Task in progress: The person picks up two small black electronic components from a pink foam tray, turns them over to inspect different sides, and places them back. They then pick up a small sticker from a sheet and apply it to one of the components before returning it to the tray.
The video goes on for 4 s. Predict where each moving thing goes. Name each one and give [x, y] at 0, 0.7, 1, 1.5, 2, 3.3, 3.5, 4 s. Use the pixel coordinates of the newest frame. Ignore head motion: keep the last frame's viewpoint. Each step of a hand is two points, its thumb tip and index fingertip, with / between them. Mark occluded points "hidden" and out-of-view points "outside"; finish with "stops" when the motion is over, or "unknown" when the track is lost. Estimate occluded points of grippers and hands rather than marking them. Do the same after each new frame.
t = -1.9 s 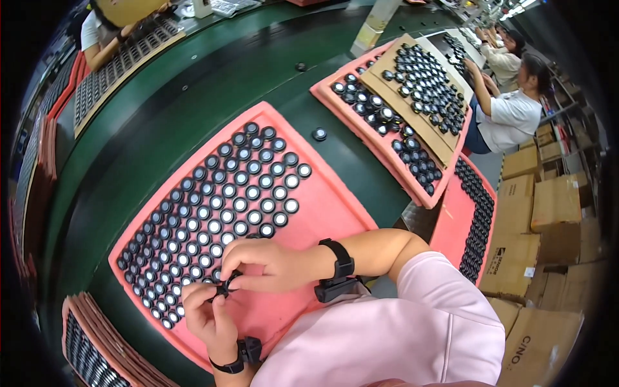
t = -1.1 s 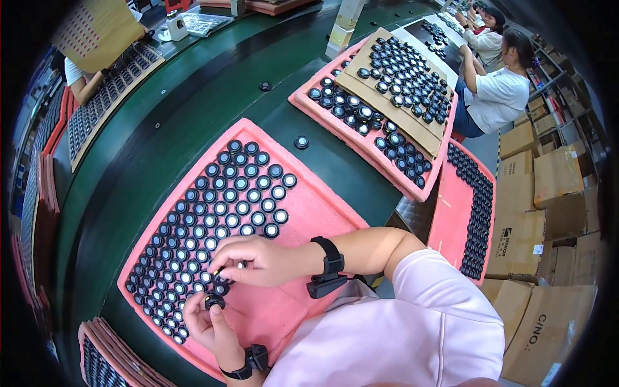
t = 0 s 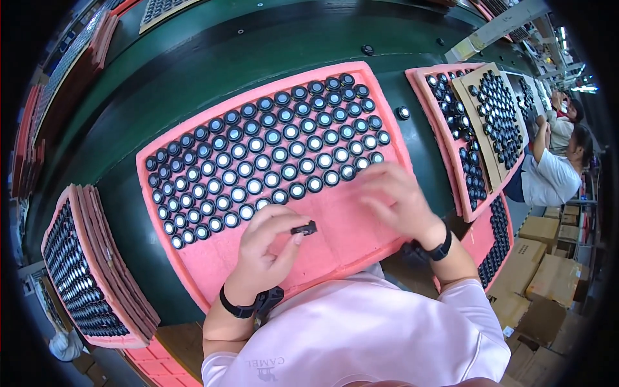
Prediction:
round black component: [305, 228] [393, 155] stops
round black component: [384, 138] [384, 138] [384, 138] [384, 138] [389, 135] [262, 195] [270, 202] [272, 196]
left hand: [298, 233]/[299, 215] [303, 234]/[305, 221] [303, 234]/[305, 222] [300, 231]/[303, 220] [302, 230]/[303, 219] [267, 199]/[264, 175] [282, 209]/[269, 179] [284, 204]/[273, 179]
right hand: [367, 197]/[365, 187] [403, 164]/[403, 155] [403, 165]/[401, 157] [398, 146]/[398, 134] [391, 143]/[396, 128] [320, 52]/[319, 45] [378, 66]/[381, 61] outside

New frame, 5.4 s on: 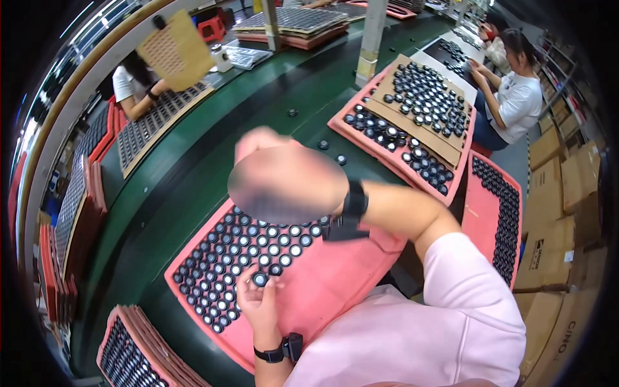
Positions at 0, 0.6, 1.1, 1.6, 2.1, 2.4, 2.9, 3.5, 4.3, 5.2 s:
round black component: [259, 280] [245, 287] [250, 284] [269, 278] [278, 274] [281, 275] [282, 275] [269, 234] hidden hidden
small sticker: hidden [266, 248] [266, 258] [278, 257] [278, 266] [280, 268] [283, 269] hidden hidden hidden
left hand: [271, 278]/[255, 265] [259, 286]/[238, 272] [262, 285]/[242, 271] [280, 285]/[255, 268] [290, 281]/[270, 266] [293, 282]/[274, 267] [292, 282]/[274, 267] [283, 278]/[263, 264] [279, 274]/[274, 267] [270, 278]/[267, 273]
right hand: [238, 167]/[241, 163] [270, 251]/[269, 246] [272, 260]/[269, 256] [283, 258]/[281, 254] [281, 266]/[282, 265] [283, 268]/[282, 266] [283, 263]/[279, 260] [272, 237]/[262, 230] [152, 1]/outside [297, 117]/[292, 110]

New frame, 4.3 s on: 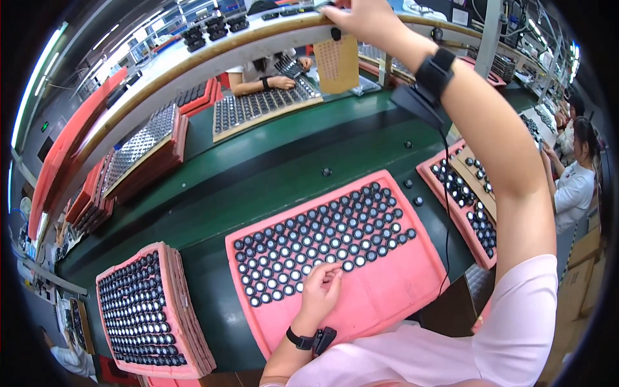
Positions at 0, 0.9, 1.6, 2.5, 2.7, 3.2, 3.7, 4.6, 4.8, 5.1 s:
round black component: [327, 171] [327, 171] [280, 180] [302, 271] [310, 269] [329, 264] [335, 267] [338, 257] stops
round black component: [408, 144] hidden hidden hidden hidden [341, 284] [343, 288] [335, 279] stops
left hand: [339, 273]/[338, 265] [329, 273]/[329, 268] [336, 269]/[335, 264] [348, 268]/[344, 257] [346, 274]/[338, 261] [341, 282]/[334, 263] [341, 287]/[339, 266] [340, 283]/[330, 262] [337, 283]/[326, 261] [337, 283]/[325, 259]
right hand: [329, 9]/[329, 2] [391, 151]/[388, 143] [300, 182]/[299, 174] [347, 267]/[330, 260] [347, 271]/[332, 263] [347, 272]/[337, 276] [348, 279]/[336, 278] [348, 279]/[338, 259] [351, 277]/[341, 255] [350, 277]/[341, 254]

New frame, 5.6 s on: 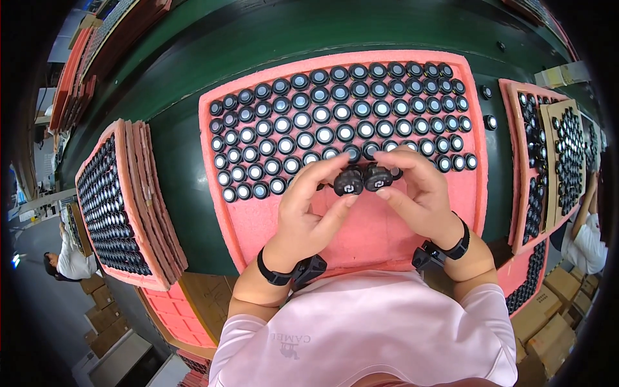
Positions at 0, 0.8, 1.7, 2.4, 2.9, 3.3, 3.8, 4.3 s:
round black component: [378, 178] [377, 189] [396, 168] [470, 143] stops
round black component: [348, 182] [348, 190] [342, 181] [341, 192] [238, 225] [236, 214] [234, 211] hidden
left hand: [354, 201]/[345, 162] [353, 202]/[349, 179] [346, 190]/[340, 168] [341, 201]/[339, 176] [238, 232]/[233, 225] [236, 223]/[234, 218] [235, 222]/[232, 217] [244, 226]/[242, 219]
right hand: [377, 199]/[375, 163] [374, 202]/[371, 177] [402, 178]/[397, 158] [475, 153]/[476, 146] [489, 156]/[489, 149] [482, 160]/[480, 154] [502, 140]/[503, 132] [491, 100]/[490, 86]

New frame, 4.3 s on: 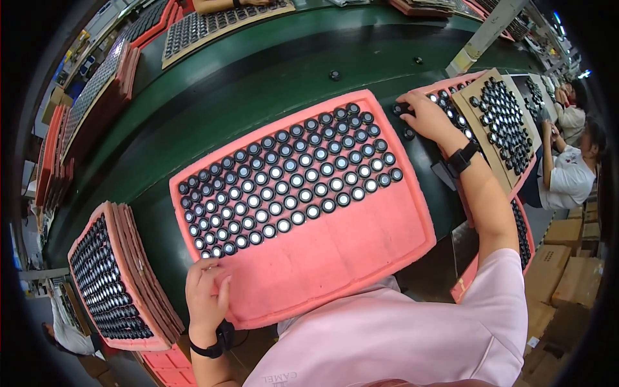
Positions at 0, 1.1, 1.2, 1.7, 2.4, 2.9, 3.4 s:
round black component: [399, 109] [264, 157] [266, 219] [288, 230] [295, 238] [293, 232] [284, 227]
round black component: [335, 74] hidden hidden [283, 222] [292, 231] [304, 232] [314, 218]
left hand: [223, 278]/[219, 272] [251, 253]/[244, 241] [271, 233]/[259, 212] [297, 231]/[280, 211] [297, 241]/[289, 221] [303, 249]/[287, 214] [292, 240]/[275, 213]
right hand: [406, 114]/[402, 103] [272, 160]/[253, 144] [278, 223]/[251, 210] [299, 225]/[287, 202] [302, 246]/[293, 232] [308, 243]/[295, 216] [315, 231]/[303, 202]

